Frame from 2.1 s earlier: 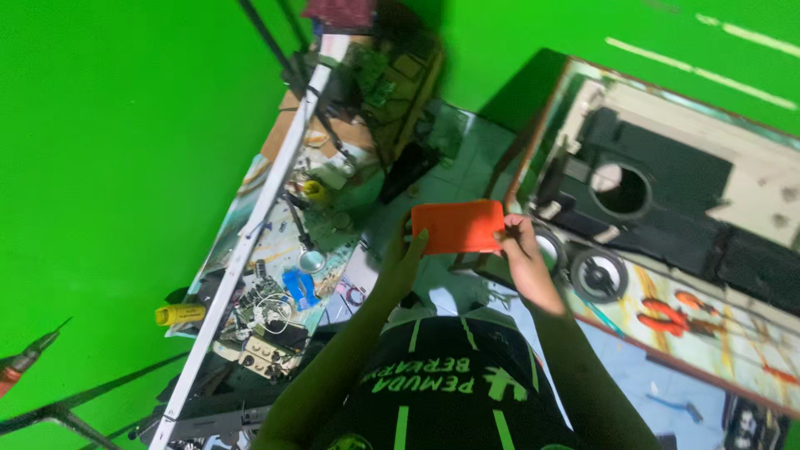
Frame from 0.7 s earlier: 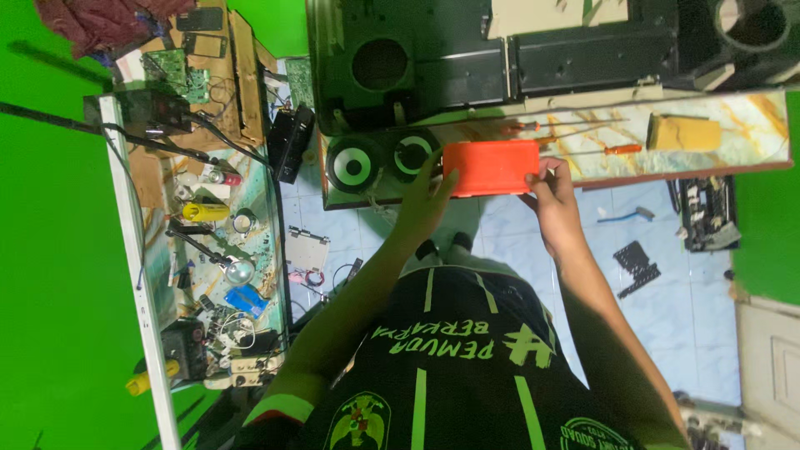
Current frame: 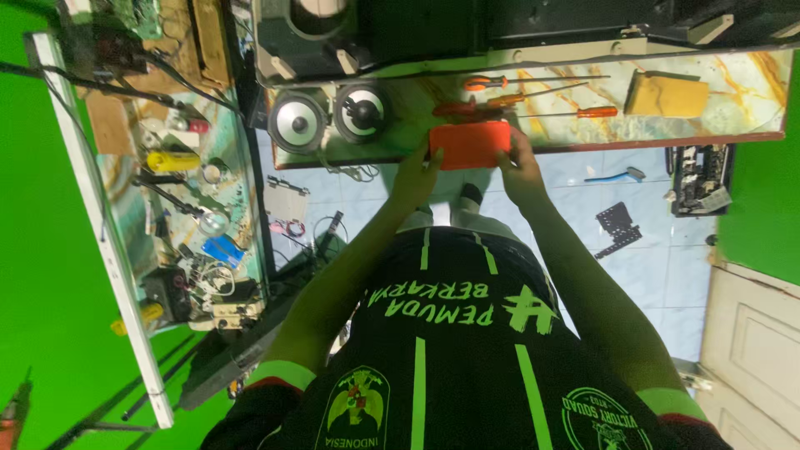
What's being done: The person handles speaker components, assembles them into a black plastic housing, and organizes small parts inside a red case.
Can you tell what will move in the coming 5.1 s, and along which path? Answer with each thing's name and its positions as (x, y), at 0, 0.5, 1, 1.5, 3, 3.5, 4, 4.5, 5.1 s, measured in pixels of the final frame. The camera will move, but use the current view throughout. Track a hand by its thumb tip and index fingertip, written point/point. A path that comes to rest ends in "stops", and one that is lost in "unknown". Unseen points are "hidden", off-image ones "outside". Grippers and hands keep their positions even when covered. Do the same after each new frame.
red plastic parts case: (470, 145) (469, 131) (470, 131) (471, 131) (468, 130) (467, 130) (466, 129) (467, 125) (468, 132)
left hand: (442, 152)/(434, 133) (442, 140)/(429, 121) (456, 164)/(447, 118) (453, 161)/(450, 122) (454, 154)/(451, 122) (450, 154)/(449, 121) (450, 154)/(447, 121) (445, 147)/(443, 106) (450, 139)/(442, 85)
right hand: (500, 153)/(507, 129) (498, 138)/(511, 101) (479, 158)/(489, 117) (479, 156)/(485, 122) (483, 156)/(491, 118) (484, 158)/(490, 119) (485, 158)/(491, 117) (488, 151)/(488, 111) (483, 153)/(495, 102)

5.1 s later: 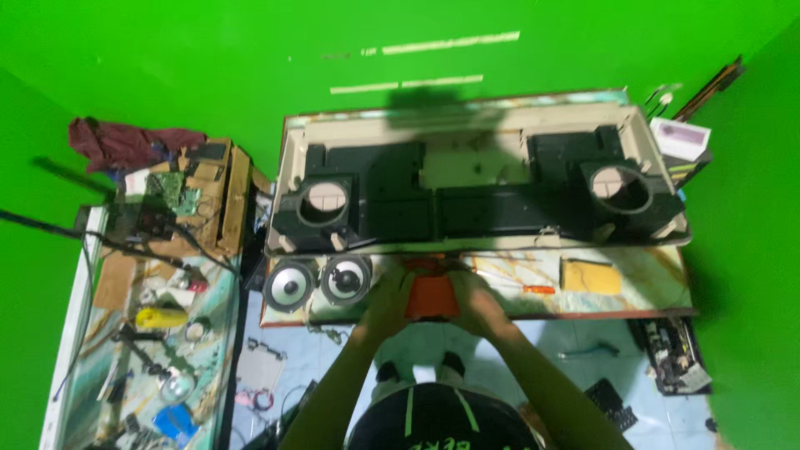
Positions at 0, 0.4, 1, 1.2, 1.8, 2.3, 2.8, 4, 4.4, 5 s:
right hand: (445, 314)/(451, 272) (446, 310)/(452, 264) (453, 311)/(456, 266) (450, 315)/(451, 267) (448, 316)/(452, 269) (451, 318)/(446, 271) (441, 316)/(451, 270) (446, 281)/(454, 267) (442, 303)/(447, 271) (453, 315)/(441, 285)

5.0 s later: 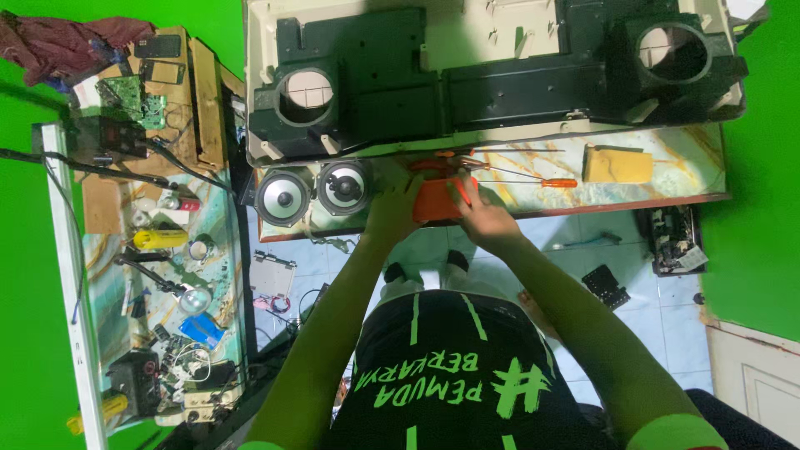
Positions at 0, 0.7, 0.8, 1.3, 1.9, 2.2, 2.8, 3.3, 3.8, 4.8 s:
right hand: (465, 221)/(452, 190) (455, 221)/(451, 182) (455, 222)/(451, 183) (453, 220)/(450, 183) (451, 219)/(451, 188) (452, 222)/(450, 182) (435, 219)/(448, 178) (438, 224)/(445, 185) (452, 216)/(452, 185) (448, 223)/(454, 186)

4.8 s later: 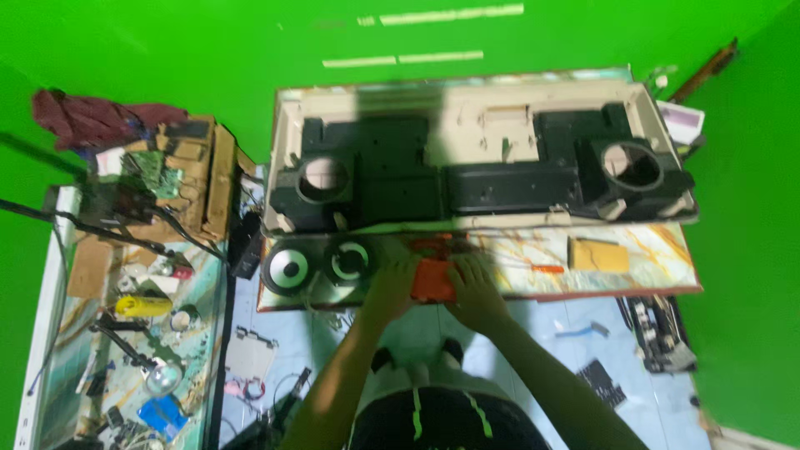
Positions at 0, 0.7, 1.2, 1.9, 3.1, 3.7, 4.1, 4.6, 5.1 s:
left hand: (419, 305)/(416, 260) (426, 306)/(420, 263) (426, 308)/(417, 264) (422, 304)/(415, 258) (428, 302)/(414, 261) (438, 290)/(420, 257) (433, 271)/(418, 264) (434, 304)/(424, 271) (424, 281)/(425, 266)
right hand: (445, 304)/(451, 269) (443, 310)/(449, 272) (445, 303)/(448, 270) (446, 303)/(448, 267) (463, 298)/(457, 269) (453, 265)/(459, 263) (454, 261)/(457, 258) (468, 302)/(461, 274) (463, 289)/(460, 271)

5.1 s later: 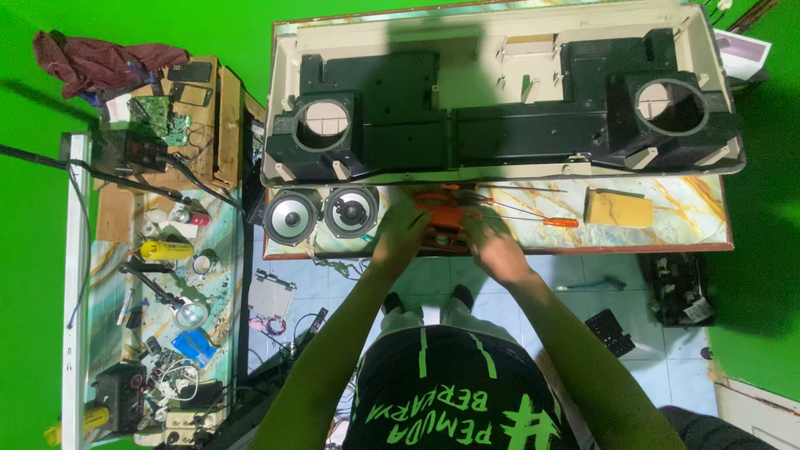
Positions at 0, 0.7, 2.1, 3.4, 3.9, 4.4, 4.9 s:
left hand: (426, 229)/(428, 214) (421, 229)/(425, 210) (434, 234)/(434, 211) (440, 235)/(434, 214) (460, 231)/(464, 217) (460, 240)/(464, 222) (465, 233)/(463, 216)
right hand: (467, 237)/(465, 219) (474, 233)/(469, 215) (472, 240)/(464, 217) (468, 241)/(471, 212) (473, 228)/(479, 211) (470, 233)/(483, 210) (472, 233)/(477, 215)

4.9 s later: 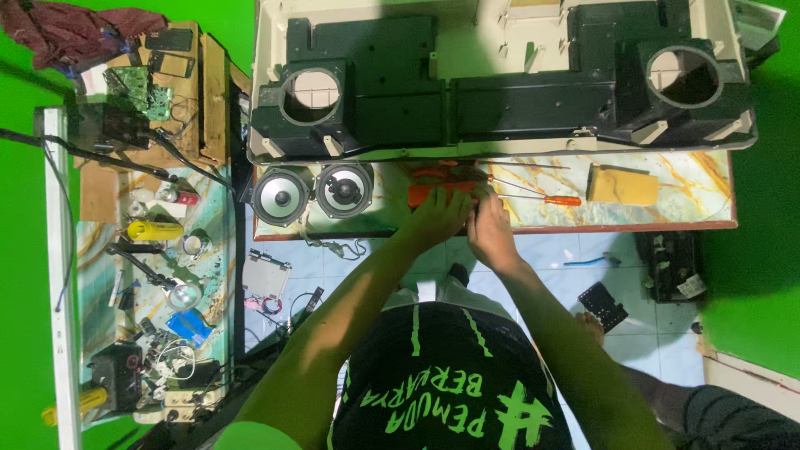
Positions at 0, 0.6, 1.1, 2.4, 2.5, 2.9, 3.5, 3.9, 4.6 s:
left hand: (464, 211)/(463, 194) (456, 213)/(462, 190) (466, 211)/(463, 190) (419, 227)/(411, 187) (420, 229)/(413, 192) (416, 228)/(413, 190) (412, 226)/(414, 193) (416, 222)/(412, 192) (413, 221)/(400, 198)
right hand: (472, 212)/(477, 192) (473, 214)/(476, 189) (477, 210)/(480, 189) (476, 224)/(471, 210) (474, 228)/(469, 214) (467, 228)/(470, 220) (470, 231)/(461, 209) (471, 224)/(466, 203) (481, 181)/(480, 174)

